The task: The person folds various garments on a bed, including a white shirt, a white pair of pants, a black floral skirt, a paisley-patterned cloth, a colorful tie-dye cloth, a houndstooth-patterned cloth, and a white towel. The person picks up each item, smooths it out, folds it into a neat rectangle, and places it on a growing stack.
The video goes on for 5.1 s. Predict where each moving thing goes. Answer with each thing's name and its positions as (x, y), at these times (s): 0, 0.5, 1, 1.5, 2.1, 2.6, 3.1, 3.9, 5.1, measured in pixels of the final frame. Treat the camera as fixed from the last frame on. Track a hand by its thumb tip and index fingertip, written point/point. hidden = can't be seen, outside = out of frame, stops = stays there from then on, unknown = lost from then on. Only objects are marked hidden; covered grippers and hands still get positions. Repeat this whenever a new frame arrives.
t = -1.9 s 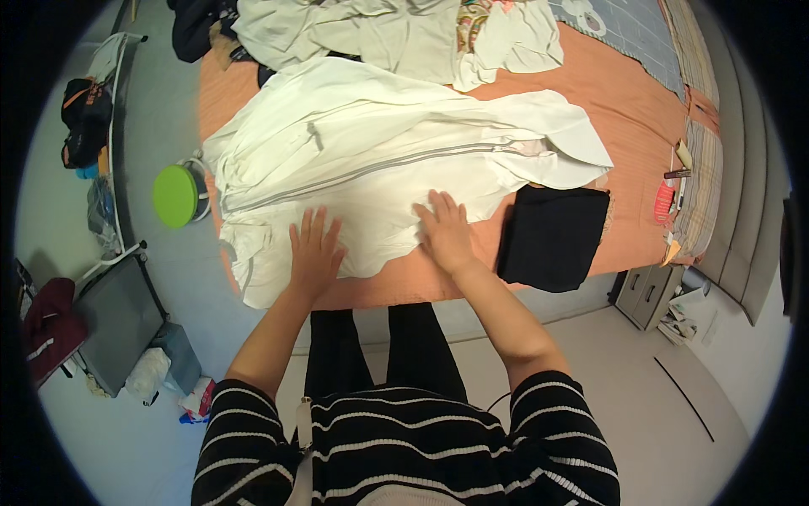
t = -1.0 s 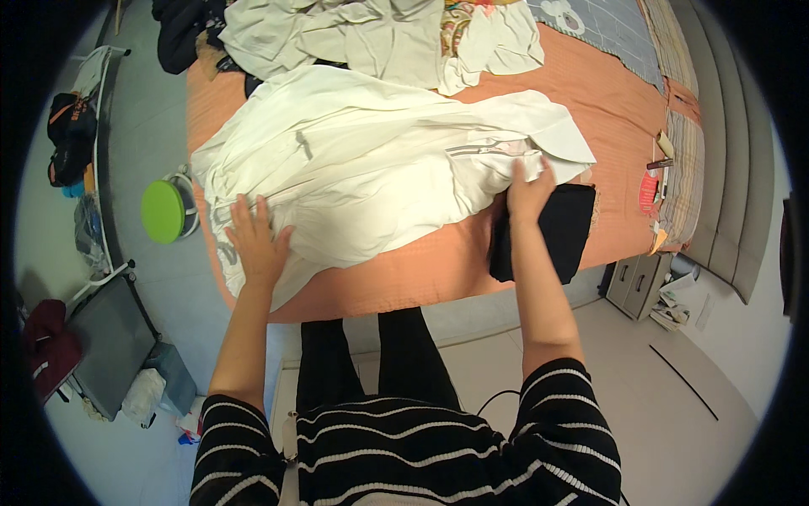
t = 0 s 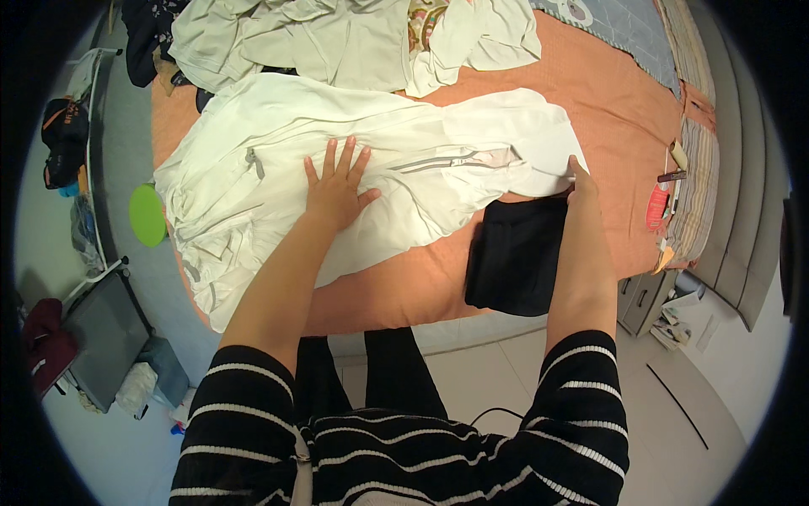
white hooded zip jacket: (360, 171) (349, 181) (322, 189) (300, 192) (326, 182) (379, 178) (391, 174) (386, 190) (403, 191)
left hand: (377, 191)/(366, 149) (373, 196)/(366, 152) (192, 247)/(189, 247) (182, 189)/(159, 171) (197, 235)/(198, 207) (306, 170)/(315, 156) (296, 172)/(290, 166) (310, 196)/(292, 178) (365, 198)/(346, 157)
right hand: (571, 154)/(572, 166) (569, 150)/(565, 150) (312, 279)/(308, 255) (224, 286)/(226, 275) (209, 269)/(220, 223) (383, 206)/(385, 191) (299, 254)/(319, 213) (423, 229)/(437, 219) (460, 188)/(466, 187)

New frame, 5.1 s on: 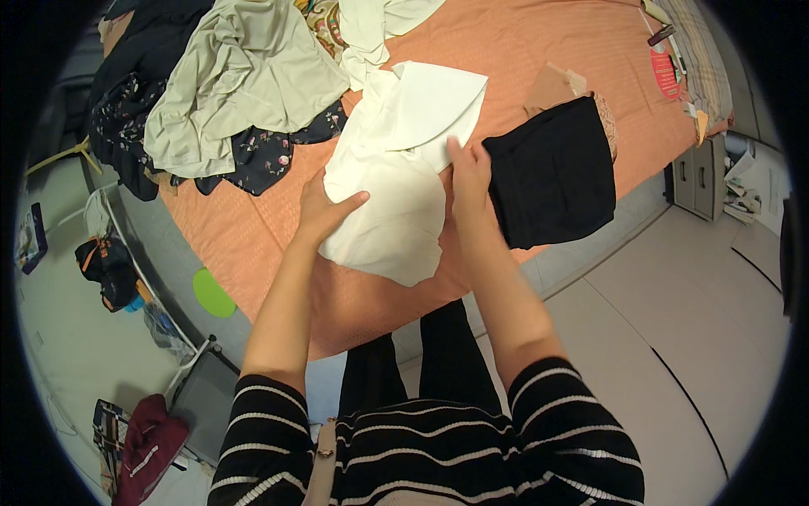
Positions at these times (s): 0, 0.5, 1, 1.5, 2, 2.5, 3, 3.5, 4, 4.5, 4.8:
white hooded zip jacket: (398, 171) (358, 204) (372, 217) (420, 233) (572, 176) (564, 165) (577, 189) stops
cream short-sleeved shirt: (243, 86) (243, 86) (243, 86) (243, 86) (243, 86) (243, 86) (243, 86) (252, 63) (344, 173) (270, 308) (267, 376)
left hand: (365, 193)/(337, 167) (322, 189)/(338, 184) (349, 230)/(336, 199) (401, 281)/(391, 218) (552, 179)/(533, 152) (492, 208)/(461, 175) (337, 235)/(327, 218) (262, 32)/(260, 29) (358, 299)/(386, 295) (167, 411)/(192, 362) (180, 487)/(159, 453)
right hand: (448, 144)/(459, 140) (397, 242)/(390, 238) (414, 223)/(439, 208) (448, 264)/(459, 223) (573, 218)/(586, 216) (521, 182)/(547, 155) (467, 245)/(498, 203) (379, 258)/(382, 216) (382, 184)/(368, 189) (272, 438)/(228, 425) (348, 478)/(305, 457)

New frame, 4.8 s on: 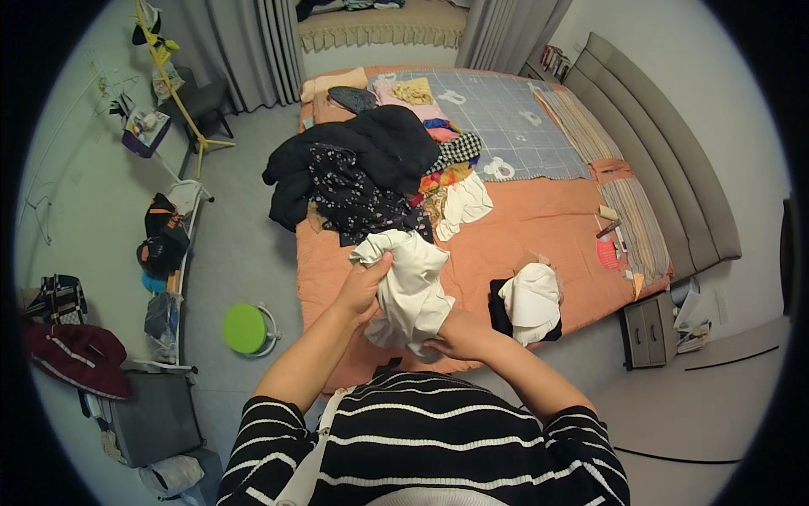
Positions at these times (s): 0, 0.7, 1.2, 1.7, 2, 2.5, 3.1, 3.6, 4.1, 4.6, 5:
cream short-sleeved shirt: (407, 288) (409, 266) (420, 311) (368, 262) (379, 264) (376, 252) (376, 266) (335, 247) (361, 223) (398, 324) (407, 317)
left hand: (390, 254)/(398, 240) (333, 243)/(336, 221) (427, 290)/(428, 247) (292, 179)/(313, 187) (267, 201)/(286, 203) (260, 189)/(275, 197) (267, 225)/(292, 228) (185, 205)/(210, 196) (192, 227)/(200, 226) (252, 264)/(266, 267) (355, 263)/(369, 266)
right hand: (430, 343)/(416, 317) (496, 230)/(481, 241) (404, 267)/(400, 272) (446, 285)/(439, 275) (481, 239)/(473, 236) (476, 223)/(479, 189) (476, 200)/(461, 212) (477, 207)/(469, 199) (537, 175)/(527, 167) (545, 241)/(529, 243) (458, 255)/(439, 259)

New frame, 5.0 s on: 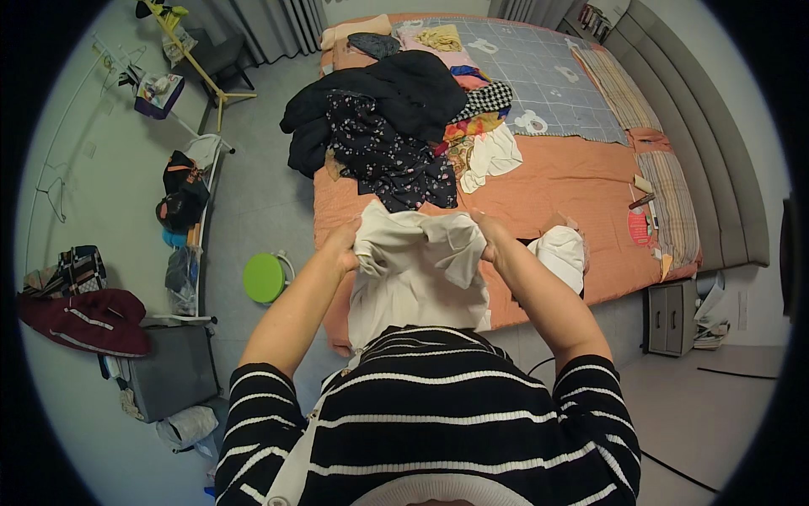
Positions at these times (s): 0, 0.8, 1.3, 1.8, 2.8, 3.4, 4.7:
cream short-sleeved shirt: (417, 272) (418, 264) (449, 211) (422, 257) (414, 195) (416, 246) (422, 251)
left hand: (360, 215)/(376, 218) (375, 200)/(377, 185) (422, 188)/(430, 162) (354, 271)/(363, 249) (351, 257)/(351, 248) (382, 357)/(384, 352) (391, 326)/(379, 319)
right hand: (473, 209)/(452, 213) (430, 228)/(415, 215) (484, 161)/(465, 149) (502, 284)/(505, 267) (493, 245)/(482, 229) (451, 341)/(452, 341) (482, 303)/(484, 300)

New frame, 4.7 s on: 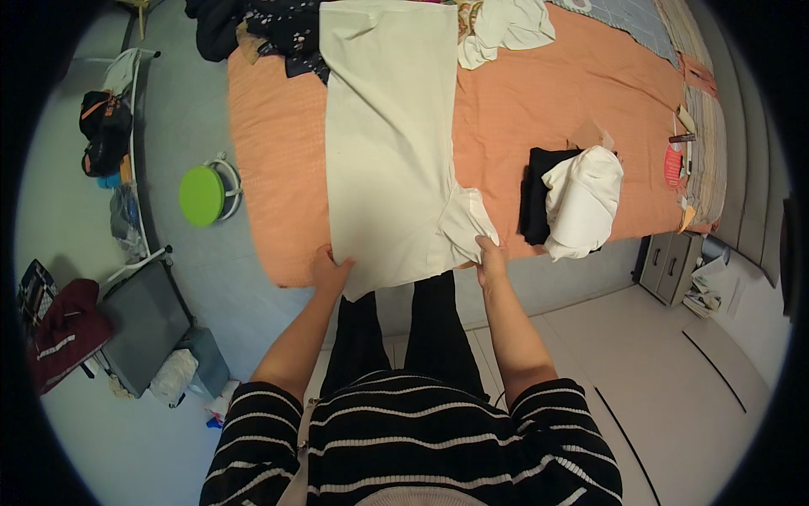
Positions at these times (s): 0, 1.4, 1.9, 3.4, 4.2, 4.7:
cream short-sleeved shirt: (394, 152) (372, 152) (366, 141) (381, 217) (369, 183) (377, 181)
left hand: (352, 260)/(336, 248) (359, 266)/(348, 250) (361, 272)/(350, 258) (349, 297)/(352, 295) (312, 225)/(323, 230) (350, 198)/(354, 198)
right hand: (479, 237)/(481, 229) (402, 220)/(418, 205) (362, 158)/(363, 140) (421, 285)/(421, 285) (457, 210)/(444, 222) (412, 198)/(420, 195)

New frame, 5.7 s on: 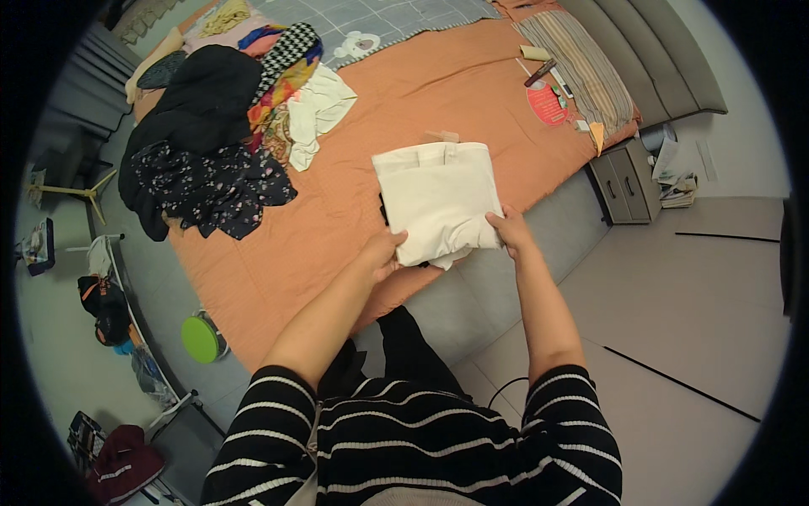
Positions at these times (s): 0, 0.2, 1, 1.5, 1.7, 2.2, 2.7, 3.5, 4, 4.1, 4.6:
black floral skirt: (212, 186) (212, 186) (212, 186) (201, 183) (186, 183) (175, 265) (181, 316) (186, 356) (182, 355) (188, 364) (203, 363)
left hand: (408, 234)/(412, 231) (416, 254)/(421, 257) (341, 252)/(347, 254) (238, 202)/(241, 196) (230, 197)/(234, 189) (264, 321)/(284, 318) (141, 252)/(150, 233) (250, 275)/(261, 273) (284, 356)/(299, 351) (255, 338)/(276, 343) (189, 256)/(199, 251)
right hand: (486, 214)/(487, 205) (481, 214)/(490, 201) (356, 239)/(359, 215) (296, 245)/(299, 240) (290, 240)/(292, 244) (258, 287)/(256, 279) (301, 253)/(302, 242) (266, 397)/(269, 375) (257, 306)/(248, 283) (257, 310)/(239, 298) (294, 331)/(279, 329)

